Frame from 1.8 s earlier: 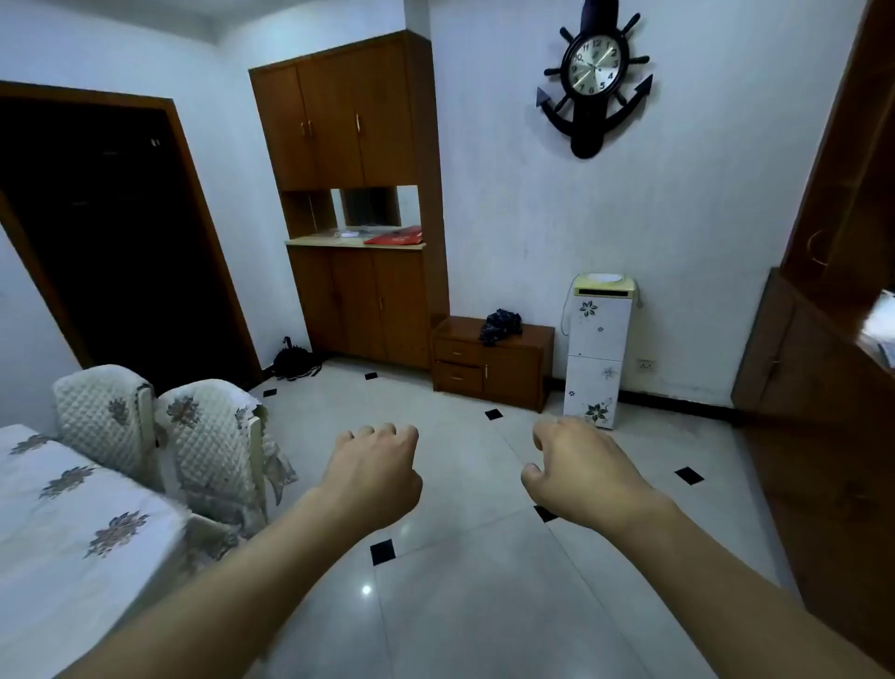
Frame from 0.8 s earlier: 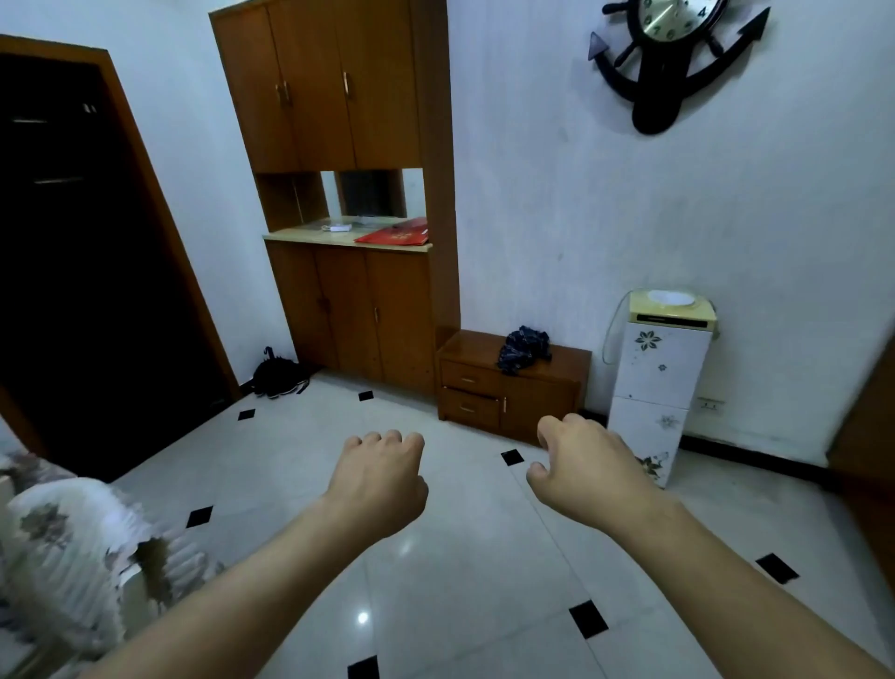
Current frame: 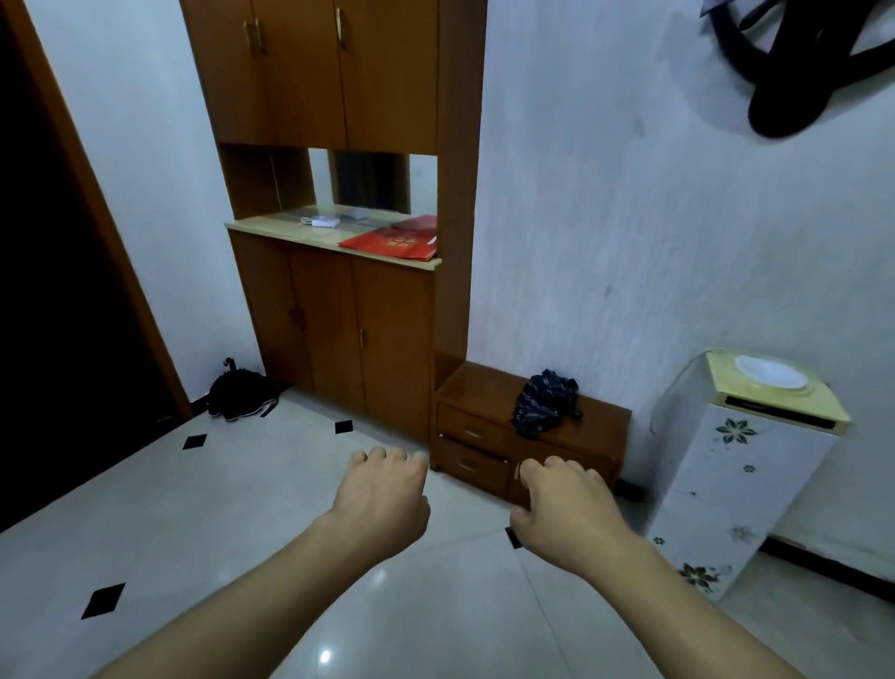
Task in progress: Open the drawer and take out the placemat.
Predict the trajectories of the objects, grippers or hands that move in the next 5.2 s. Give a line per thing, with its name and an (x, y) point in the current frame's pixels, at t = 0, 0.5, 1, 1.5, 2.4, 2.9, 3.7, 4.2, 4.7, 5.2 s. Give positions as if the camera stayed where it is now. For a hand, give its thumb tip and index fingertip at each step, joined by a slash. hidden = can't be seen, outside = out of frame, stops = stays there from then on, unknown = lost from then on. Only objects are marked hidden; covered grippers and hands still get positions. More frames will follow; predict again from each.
green placemat with pink and yellow flowers: hidden hidden hidden hidden hidden hidden (464, 423) (465, 441) (464, 444) (464, 423)
left hand: (418, 488)/(411, 476) (428, 374)/(423, 368) (426, 326)/(421, 321) (432, 323)/(433, 321) (469, 404)/(470, 395) (477, 407)/(476, 399) (464, 410)/(471, 402) (441, 439)/(439, 438) (446, 439)/(441, 439) (446, 428)/(442, 426)
right hand: (516, 501)/(524, 486) (481, 374)/(491, 369) (459, 324)/(466, 322) (454, 324)/(461, 322) (465, 421)/(470, 420) (463, 435)/(470, 430) (440, 459)/(445, 462) (476, 448)/(488, 456) (474, 446)/(483, 460) (474, 431)/(478, 438)

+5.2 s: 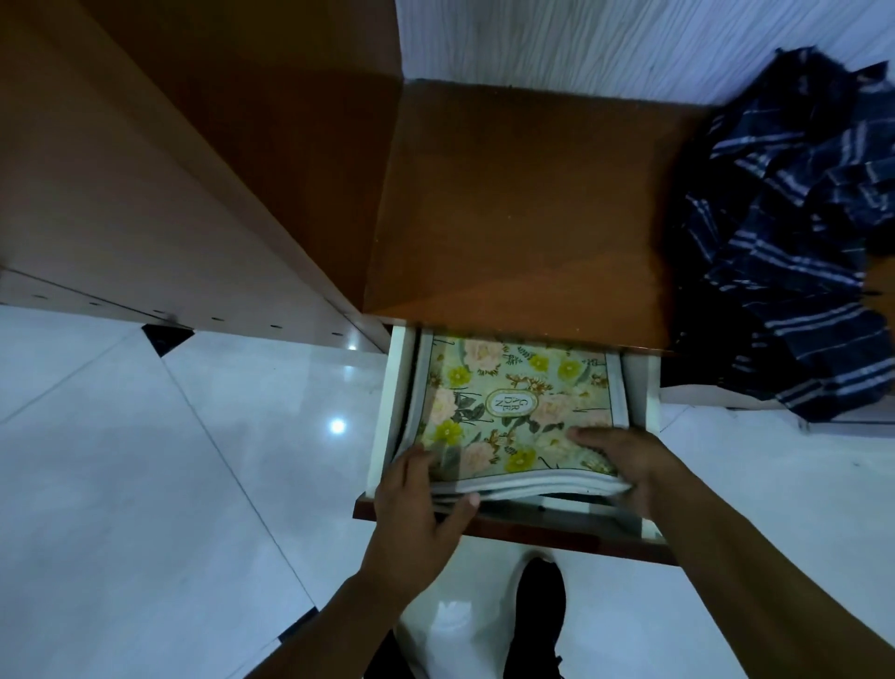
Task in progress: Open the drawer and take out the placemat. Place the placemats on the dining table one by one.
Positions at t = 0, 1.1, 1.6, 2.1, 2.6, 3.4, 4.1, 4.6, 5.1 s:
green placemat with pink and yellow flowers: (512, 406) (555, 500) outside hidden hidden hidden hidden hidden hidden
left hand: (475, 491)/(445, 451) (476, 497)/(458, 476) outside unknown
right hand: (560, 431)/(569, 434) (662, 531)/(650, 532) outside unknown

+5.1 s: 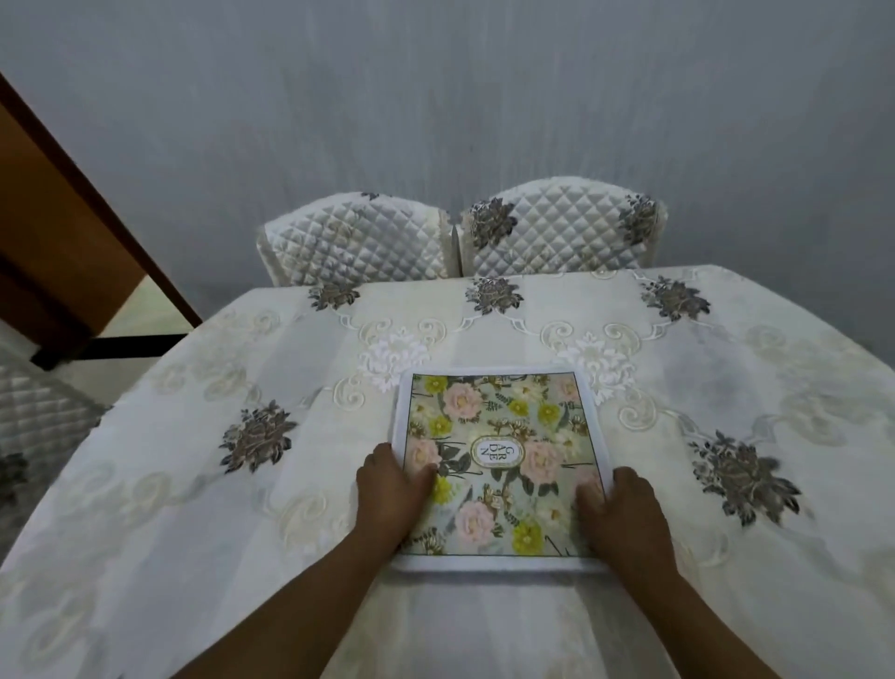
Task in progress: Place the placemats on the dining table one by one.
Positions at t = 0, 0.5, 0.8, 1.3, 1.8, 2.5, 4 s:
green placemat with pink and yellow flowers: (496, 456) (498, 457) (462, 461) outside outside outside outside
left hand: (434, 466)/(398, 460) (413, 457)/(397, 448) (362, 463)/(350, 458) outside outside (167, 627)/(170, 564) (309, 588)/(287, 533)
right hand: (585, 485)/(610, 501) (591, 465)/(609, 476) (571, 467)/(583, 484) outside outside (284, 621)/(318, 550) (532, 592)/(552, 559)

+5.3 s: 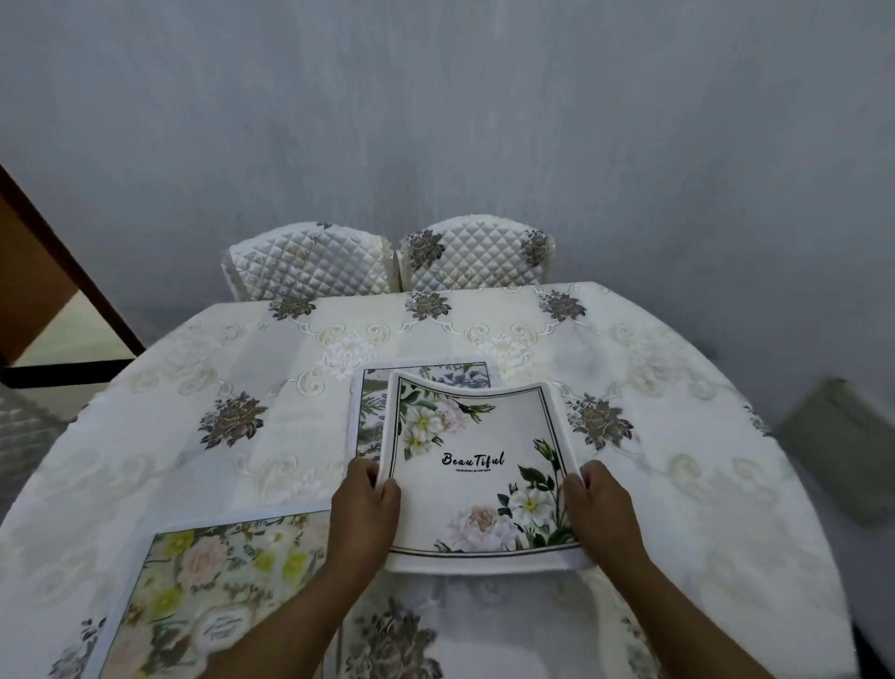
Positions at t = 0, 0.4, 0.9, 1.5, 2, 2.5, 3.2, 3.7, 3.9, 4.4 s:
white 'BeauTiful' placemat with corner flowers: (475, 466) (598, 577) (664, 561) (645, 563) stops
'BEAUTIFUL' placemat with daisies and blue flowers: (375, 409) (375, 409) (375, 409) (375, 409) (375, 409) (375, 409) (375, 409) (375, 409) (451, 414) (437, 408)
left hand: (389, 481)/(383, 481) (505, 598)/(495, 603) (601, 597)/(570, 561) (588, 622)/(554, 607) (577, 501)/(544, 477) (580, 513)/(546, 479) (593, 621)/(566, 572) (469, 529)/(437, 504) (387, 468)/(357, 464) (370, 442)/(350, 446)
right hand: (574, 478)/(581, 498) (739, 608)/(763, 643) (776, 566)/(803, 586) (756, 590)/(783, 602) (633, 499)/(629, 457) (687, 492)/(684, 458) (727, 637)/(704, 573) (617, 550)/(610, 527) (537, 468)/(542, 459) (495, 415)/(508, 424)

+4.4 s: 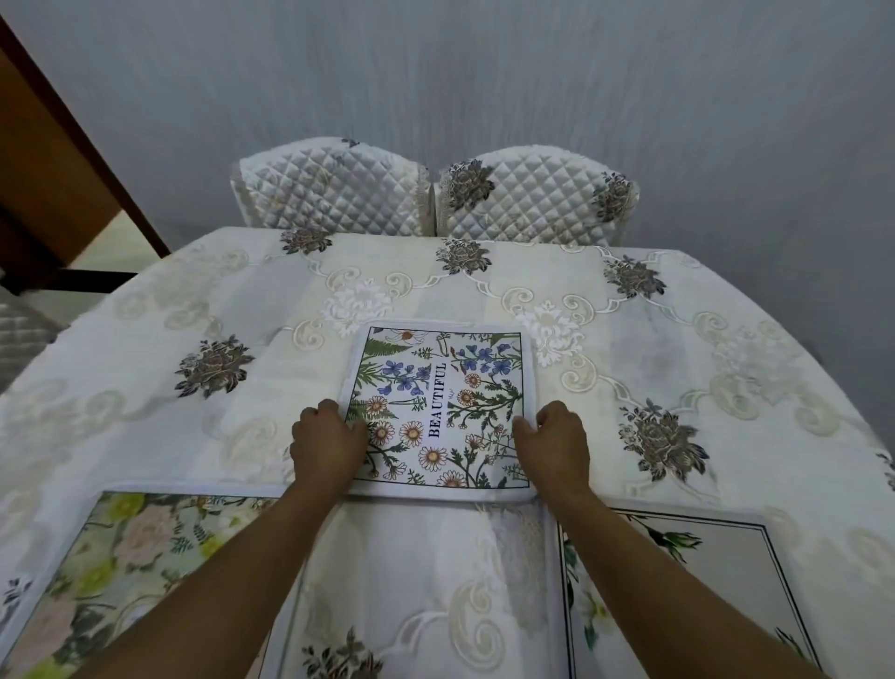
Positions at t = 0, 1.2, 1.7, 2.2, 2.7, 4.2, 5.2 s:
'BEAUTIFUL' placemat with daisies and blue flowers: (438, 406) outside outside outside outside (679, 145) (641, 260)
left hand: (358, 424)/(334, 423) outside outside outside outside (770, 173)/(785, 169) (719, 237)/(716, 231)

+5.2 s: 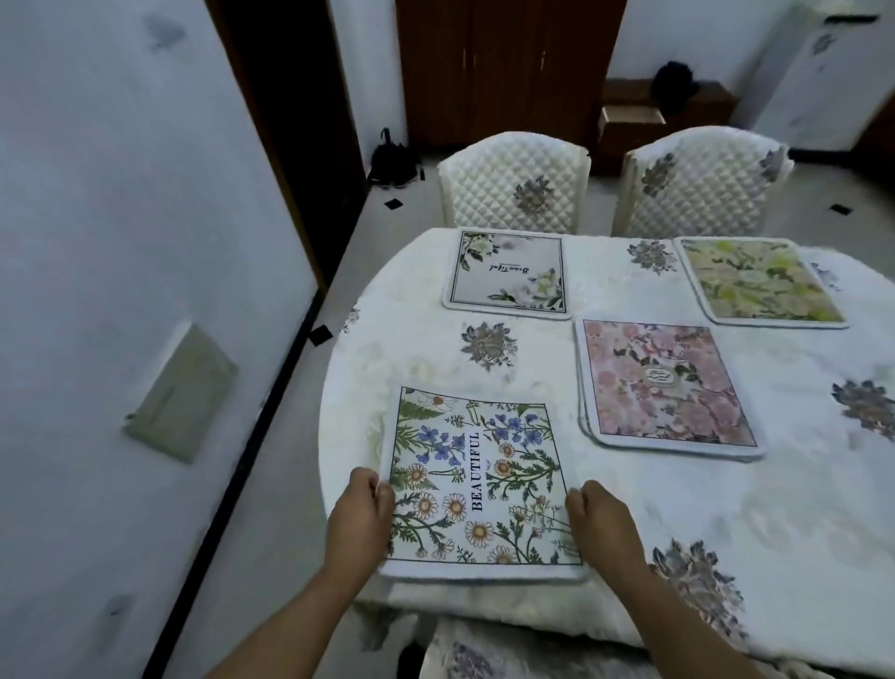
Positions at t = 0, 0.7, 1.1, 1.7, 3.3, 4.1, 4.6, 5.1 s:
pink floral placemat: (661, 379) (661, 379) (661, 379) (661, 379) (657, 380) (745, 455) outside (882, 534)
left hand: (382, 481)/(378, 494) (404, 477)/(397, 464) (451, 433)/(442, 398) (438, 518)/(417, 476) (623, 415)/(598, 412) (704, 415)/(674, 409) outside (835, 473)/(786, 443)
right hand: (575, 491)/(583, 517) (551, 491)/(558, 485) (523, 427)/(530, 400) (477, 562)/(481, 514) (765, 409)/(786, 418) (807, 521)/(813, 520) unknown

